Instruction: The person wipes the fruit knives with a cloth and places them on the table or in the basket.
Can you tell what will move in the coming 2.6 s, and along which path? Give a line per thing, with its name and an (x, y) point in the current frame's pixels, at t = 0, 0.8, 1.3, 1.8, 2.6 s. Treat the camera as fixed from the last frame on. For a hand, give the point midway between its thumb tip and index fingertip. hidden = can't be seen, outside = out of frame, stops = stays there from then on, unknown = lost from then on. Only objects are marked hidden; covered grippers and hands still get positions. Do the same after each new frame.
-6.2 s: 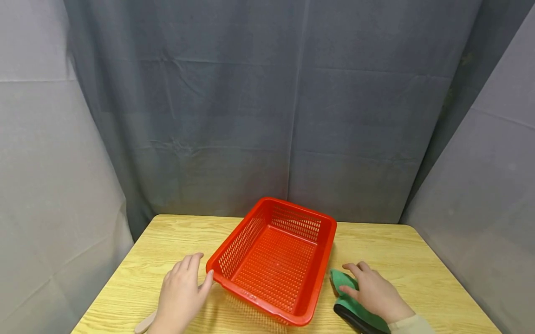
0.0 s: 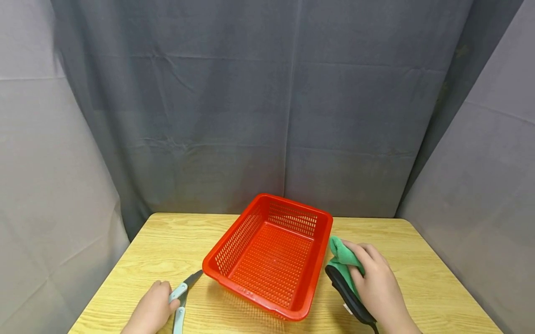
green cloth with black trim: (346, 278) (342, 276) (338, 273) (332, 269) (321, 266)
fruit knife with light blue handle: (180, 290) (172, 271) (177, 262) (190, 260) (222, 257)
left hand: (187, 296) (179, 276) (187, 263) (203, 257) (229, 258)
right hand: (351, 250) (346, 248) (344, 246) (338, 243) (328, 242)

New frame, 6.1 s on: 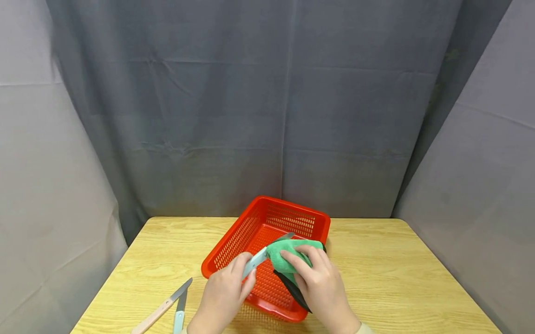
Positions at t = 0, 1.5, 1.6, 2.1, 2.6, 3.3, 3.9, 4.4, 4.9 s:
green cloth with black trim: (289, 265) (309, 255) (308, 255) (293, 262) (290, 265) (300, 260) (306, 256) (295, 260) (289, 266)
right hand: (297, 258) (317, 244) (317, 244) (302, 255) (299, 257) (306, 249) (316, 245) (302, 253) (296, 258)

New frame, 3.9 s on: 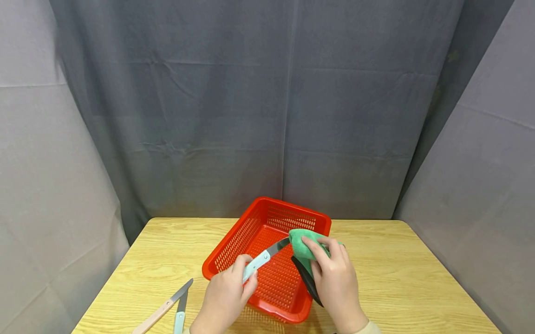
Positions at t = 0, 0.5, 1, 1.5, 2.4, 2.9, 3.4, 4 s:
green cloth with black trim: (307, 257) (296, 261) (289, 267) (289, 267) (301, 261) (304, 258) (290, 266) (290, 266)
right hand: (316, 246) (303, 254) (296, 259) (296, 259) (309, 250) (313, 248) (298, 258) (298, 257)

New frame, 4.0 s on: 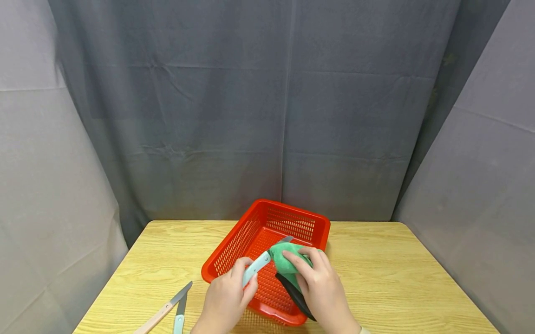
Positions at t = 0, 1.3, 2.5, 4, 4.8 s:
green cloth with black trim: (289, 268) (304, 259) (292, 268) (310, 257) (309, 258)
right hand: (298, 259) (314, 249) (300, 259) (321, 246) (319, 247)

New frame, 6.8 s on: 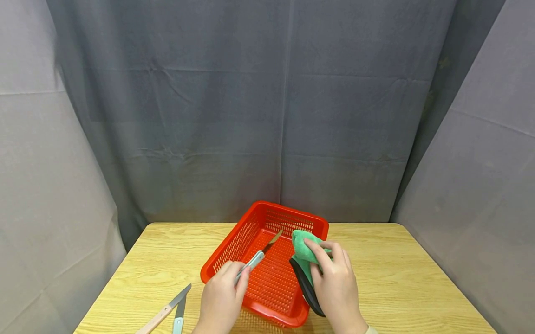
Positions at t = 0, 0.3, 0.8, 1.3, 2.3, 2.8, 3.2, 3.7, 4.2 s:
green cloth with black trim: (306, 260) (306, 260) (305, 260) (305, 260) (289, 270) (288, 272) (291, 271) (301, 265) (303, 261)
right hand: (316, 249) (315, 249) (315, 249) (314, 249) (297, 262) (296, 264) (299, 261) (309, 254) (311, 250)

